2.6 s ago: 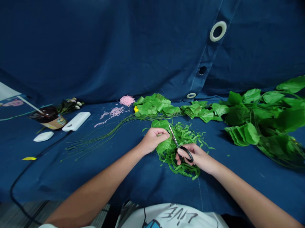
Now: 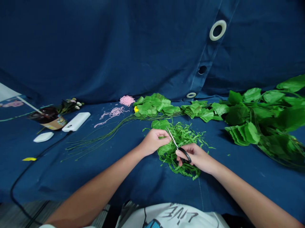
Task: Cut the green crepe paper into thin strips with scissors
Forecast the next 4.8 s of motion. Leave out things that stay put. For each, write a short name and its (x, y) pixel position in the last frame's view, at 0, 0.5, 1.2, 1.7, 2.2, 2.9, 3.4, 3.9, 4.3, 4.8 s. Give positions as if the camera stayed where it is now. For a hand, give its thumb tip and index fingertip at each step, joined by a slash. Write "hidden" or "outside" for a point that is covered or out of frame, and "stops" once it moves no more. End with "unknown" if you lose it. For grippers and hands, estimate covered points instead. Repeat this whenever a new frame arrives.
left hand: (172, 139)/(172, 142) (171, 137)/(171, 139) (168, 134)/(162, 139) (172, 135)/(167, 141) (170, 135)/(167, 141) (171, 135)/(168, 141) stops

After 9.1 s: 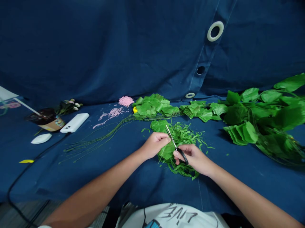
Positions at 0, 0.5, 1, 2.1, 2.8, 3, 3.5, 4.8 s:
black-handled scissors: (176, 148) (177, 145) (176, 146) (182, 140) (184, 137) (182, 140) (181, 142) (178, 150)
green crepe paper leaf: (166, 149) (167, 147) (167, 149) (172, 149) (168, 138) (168, 139) (168, 141) (160, 134)
left hand: (172, 139)/(165, 147) (170, 135)/(168, 143) (173, 138)/(167, 146) (177, 143)/(178, 150) (172, 140)/(170, 136) (172, 141)/(172, 137) (172, 135)/(171, 138) (165, 127)/(166, 129)
right hand: (173, 155)/(177, 162) (176, 150)/(176, 158) (174, 153)/(179, 160) (180, 144)/(181, 153) (182, 140)/(179, 147) (179, 144)/(178, 152) (178, 146)/(179, 155) (176, 155)/(177, 162)

